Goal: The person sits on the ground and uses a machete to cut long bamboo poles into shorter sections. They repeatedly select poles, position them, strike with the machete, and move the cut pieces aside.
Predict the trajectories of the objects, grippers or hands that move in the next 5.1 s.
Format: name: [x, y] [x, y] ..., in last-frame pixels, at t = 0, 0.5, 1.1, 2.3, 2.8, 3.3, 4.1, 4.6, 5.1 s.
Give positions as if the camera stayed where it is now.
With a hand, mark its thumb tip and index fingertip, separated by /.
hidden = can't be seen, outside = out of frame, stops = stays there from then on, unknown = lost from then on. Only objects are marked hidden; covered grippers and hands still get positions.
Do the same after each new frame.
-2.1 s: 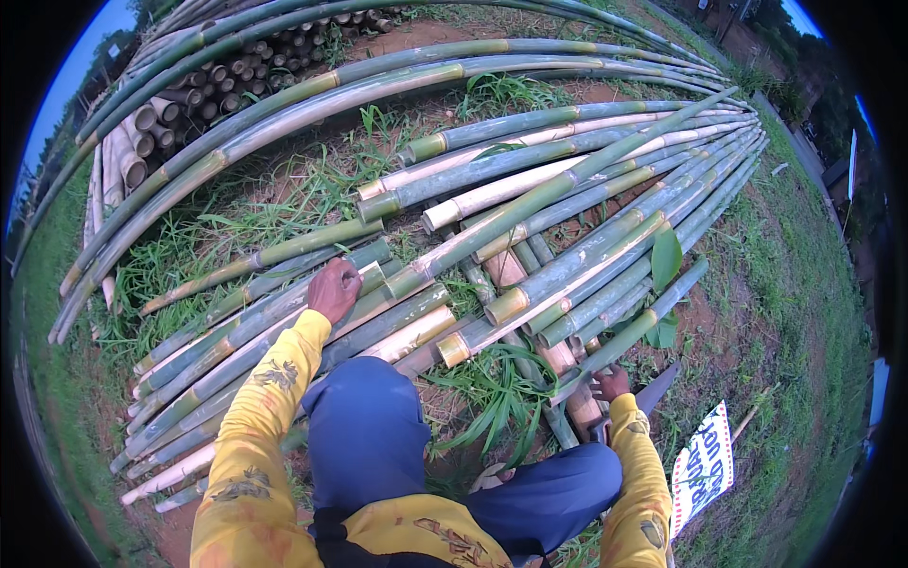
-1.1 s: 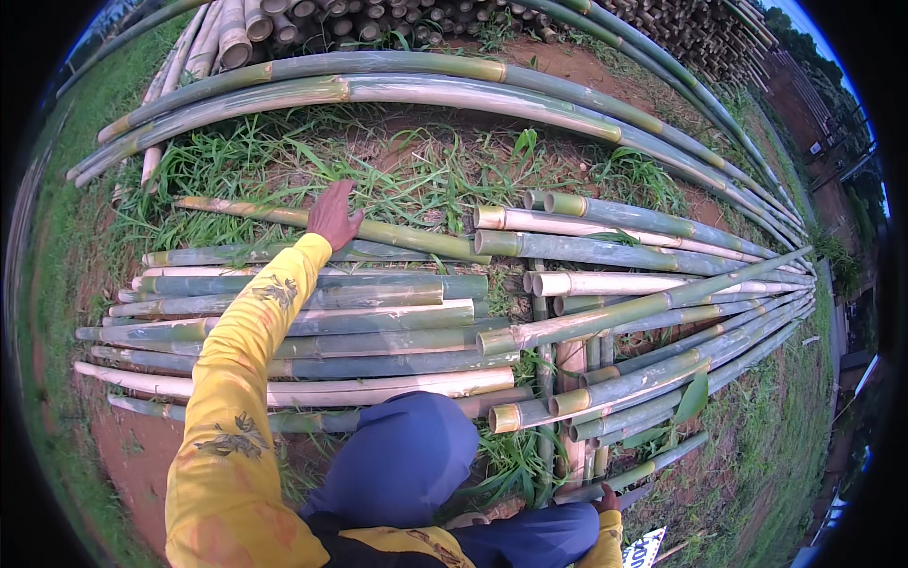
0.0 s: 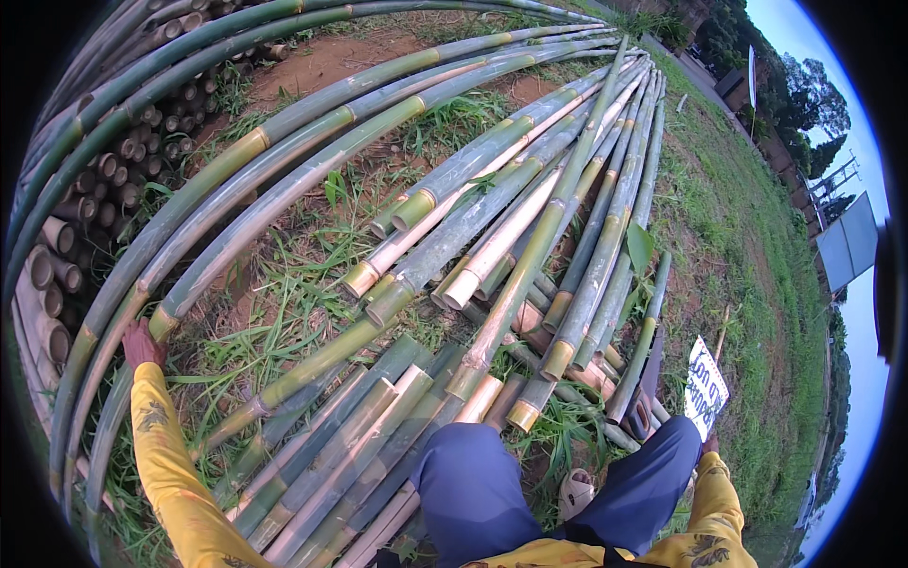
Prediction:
hand saw with dark blade and wooden handle: [647, 381] [647, 381] [650, 384] [702, 384] [588, 395] [478, 448] [420, 395] [431, 424] [469, 454]
long green and pale bamboo pole: [333, 156] [402, 162] [434, 217] [441, 211] [443, 221] [445, 225] [450, 226] [446, 228] [441, 230]
left hand: [157, 340]/[143, 314] [194, 398]/[176, 366] [345, 371]/[321, 337] [362, 377]/[327, 343] [372, 379]/[333, 353] [360, 384]/[332, 372] [363, 384]/[340, 369] [358, 385]/[336, 370] [354, 382]/[334, 372]
right hand: [692, 441]/[707, 436] [667, 434]/[676, 432] [640, 413]/[651, 407] [689, 406]/[697, 402] [614, 417]/[617, 412] [531, 462]/[533, 454] [486, 433]/[482, 424] [506, 454]/[498, 444] [538, 475]/[529, 464]

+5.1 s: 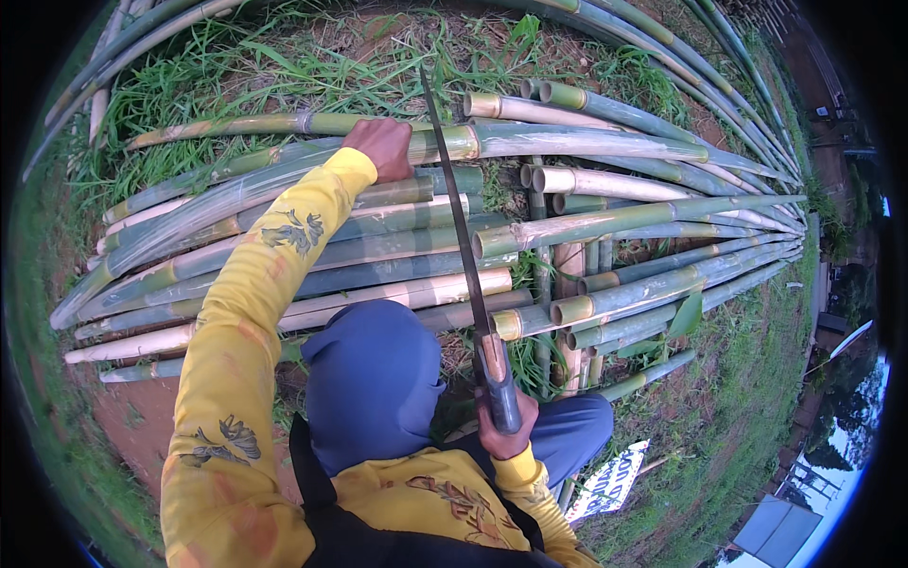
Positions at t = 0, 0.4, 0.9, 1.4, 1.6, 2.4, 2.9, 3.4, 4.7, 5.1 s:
hand saw with dark blade and wooden handle: [468, 263] [465, 248] [465, 210] [458, 175] [473, 183] [477, 202] [472, 192] [477, 238] [624, 472] [624, 472]
short green bamboo piece with a yellow node: [641, 378] [641, 378] [641, 378] [641, 378] [641, 378] [641, 378] [641, 378] [641, 378] [634, 384] [655, 404]
long green and pale bamboo pole: [567, 141] [574, 150] [583, 171] [584, 150] [595, 150] [588, 146] [594, 148] [585, 139] [593, 129] [640, 100]
left hand: [403, 165]/[394, 146] [403, 170]/[395, 149] [414, 192]/[405, 170] [409, 177]/[404, 138] [415, 163]/[411, 135] [412, 161]/[410, 132] [416, 167]/[413, 132] [407, 155]/[400, 126] [404, 148]/[401, 105] [411, 91]/[412, 34]
right hand: [479, 382]/[481, 363] [477, 376]/[476, 357] [472, 311]/[480, 293] [470, 267]/[477, 260] [473, 293]/[481, 283] [494, 314]/[498, 299] [478, 302]/[485, 289] [493, 365]/[505, 357] [571, 399]/[574, 408] [558, 481]/[575, 479]

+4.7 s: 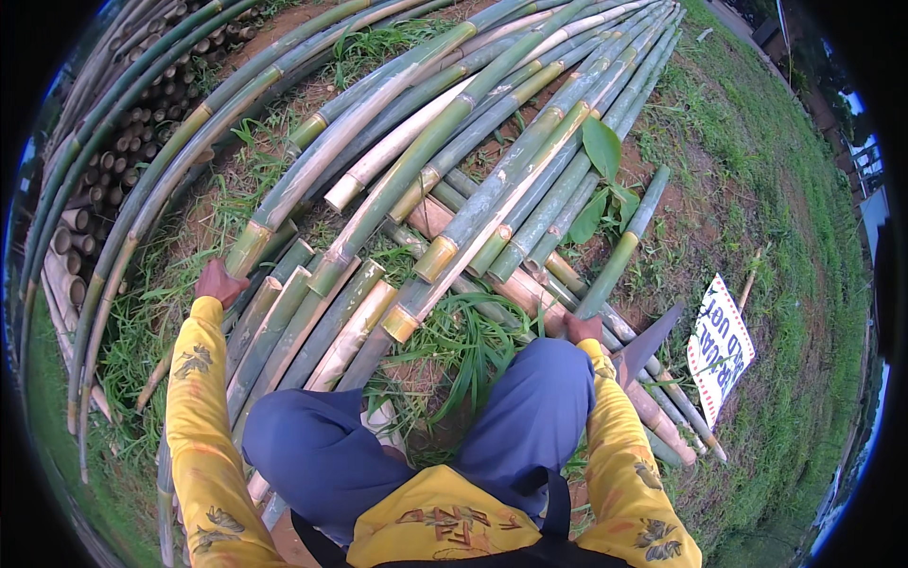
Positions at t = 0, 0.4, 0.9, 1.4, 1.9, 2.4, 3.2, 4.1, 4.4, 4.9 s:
hand saw with dark blade and wooden handle: [640, 348] [640, 348] [640, 348] [640, 348] [640, 348] [561, 132] [333, 300] [296, 283] [259, 260] [253, 249]
short green bamboo piece with a yellow node: [626, 246] [645, 243] [411, 191] stops
long green and pale bamboo pole: [340, 131] [308, 90] [324, 95] [319, 139] [310, 151] [334, 137] [333, 138] [332, 140] [332, 139] [343, 133]
left hand: [247, 279]/[227, 258] [193, 259]/[172, 231] [203, 265]/[182, 235] [228, 283]/[216, 258] [229, 281]/[215, 253] [246, 282]/[232, 267] [247, 280]/[235, 268] [251, 280]/[239, 270] [249, 279]/[238, 268] [248, 272]/[238, 260]
right hand: [575, 317]/[592, 319] [626, 398]/[643, 381] [546, 299]/[552, 263] [627, 226]/[631, 216] [598, 386]/[617, 376] [604, 311]/[610, 300] [403, 390]/[408, 379] [343, 359]/[343, 344] [299, 305]/[303, 299] [300, 312]/[304, 306]

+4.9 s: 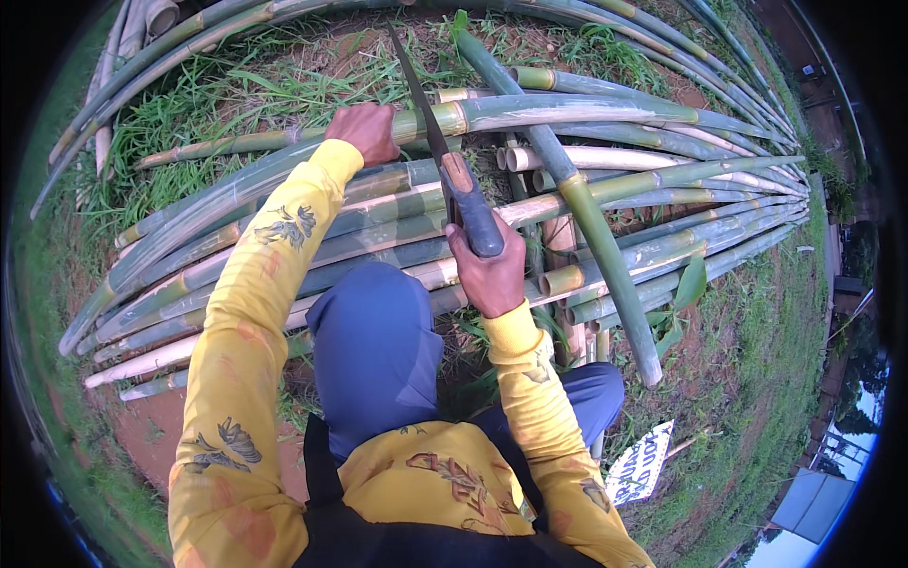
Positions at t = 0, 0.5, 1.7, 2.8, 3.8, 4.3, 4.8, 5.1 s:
hand saw with dark blade and wooden handle: [437, 142] [431, 134] [443, 222] [437, 173] [716, 405] [617, 385] [632, 396] [632, 396]
short green bamboo piece with a yellow node: [576, 195] [576, 195] [576, 195] [576, 195] [576, 195] [576, 195] [576, 195] [559, 114]
long green and pale bamboo pole: [560, 109] [560, 113] [548, 108] [557, 103] [587, 29] stops
grey-green bamboo end section: hidden hidden hidden hidden [322, 176] [270, 195] [289, 243] [250, 301]
left hand: [387, 145]/[381, 123] [387, 145]/[377, 124] [377, 157]/[366, 133] [384, 152]/[373, 123] [401, 163]/[390, 137] [409, 153]/[393, 125] [413, 226]/[393, 187] [385, 279]/[374, 236]
right hand: [451, 243]/[458, 240] [438, 210]/[450, 212] [465, 312]/[465, 295] [459, 264]/[462, 251] [665, 427]/[671, 427] [553, 415]/[559, 416] [649, 201]/[671, 173] [612, 140]/[626, 108]

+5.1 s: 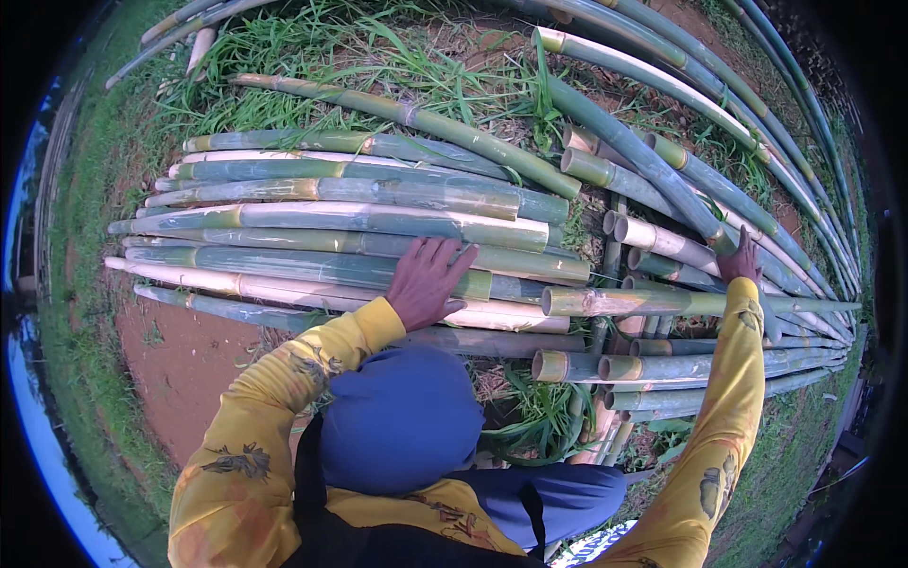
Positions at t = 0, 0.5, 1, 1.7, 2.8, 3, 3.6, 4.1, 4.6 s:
short green bamboo piece with a yellow node: [695, 213] [712, 269] [717, 470] [638, 441] [641, 461] stops
grey-green bamboo end section: [312, 266] [328, 265] [536, 371] [536, 371] hidden hidden hidden hidden hidden
left hand: [461, 302]/[469, 255] [446, 301]/[442, 252] [448, 296]/[446, 267] [493, 421]/[513, 373] outside/[470, 537] outside/[779, 528] unknown
right hand: [720, 251]/[743, 224] [713, 304]/[731, 288] [715, 453]/[720, 461] [639, 418]/[640, 437] outside outside outside outside outside

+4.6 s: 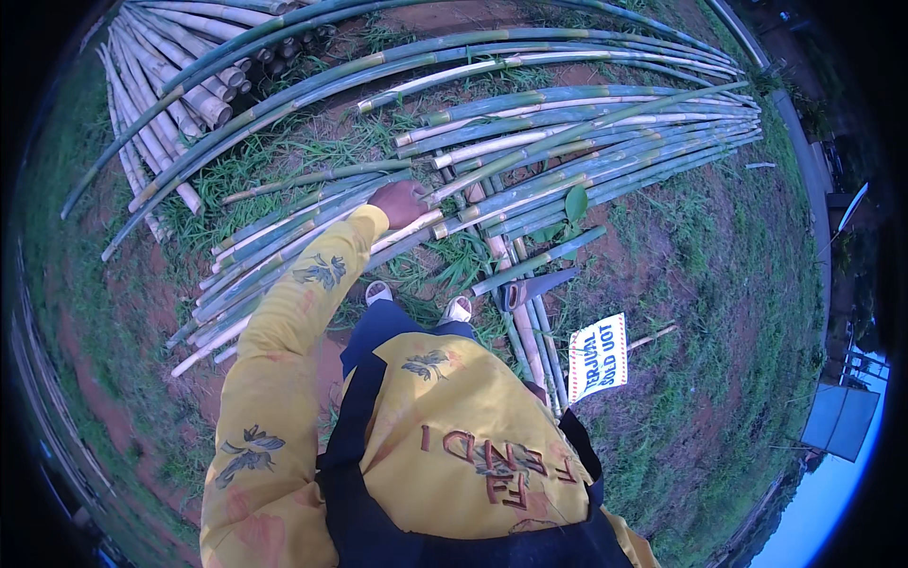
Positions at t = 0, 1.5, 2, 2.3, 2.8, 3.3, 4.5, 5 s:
long green and pale bamboo pole: [518, 60] [518, 60] [518, 60] [518, 60] [485, 74] [534, 61] [571, 127] [556, 135]
left hand: [424, 206]/[419, 192] [330, 197]/[327, 206] [339, 136]/[330, 142] [339, 129]/[337, 125] [306, 134]/[307, 130] [314, 141]/[313, 137] [319, 146]/[319, 137] [317, 138]/[318, 133]
right hand: [512, 390]/[514, 384] [473, 308]/[474, 303] [467, 289]/[464, 289] [429, 211]/[430, 217] [384, 102]/[406, 122] [393, 122]/[424, 138] [412, 212]/[425, 225] [414, 215]/[425, 227]

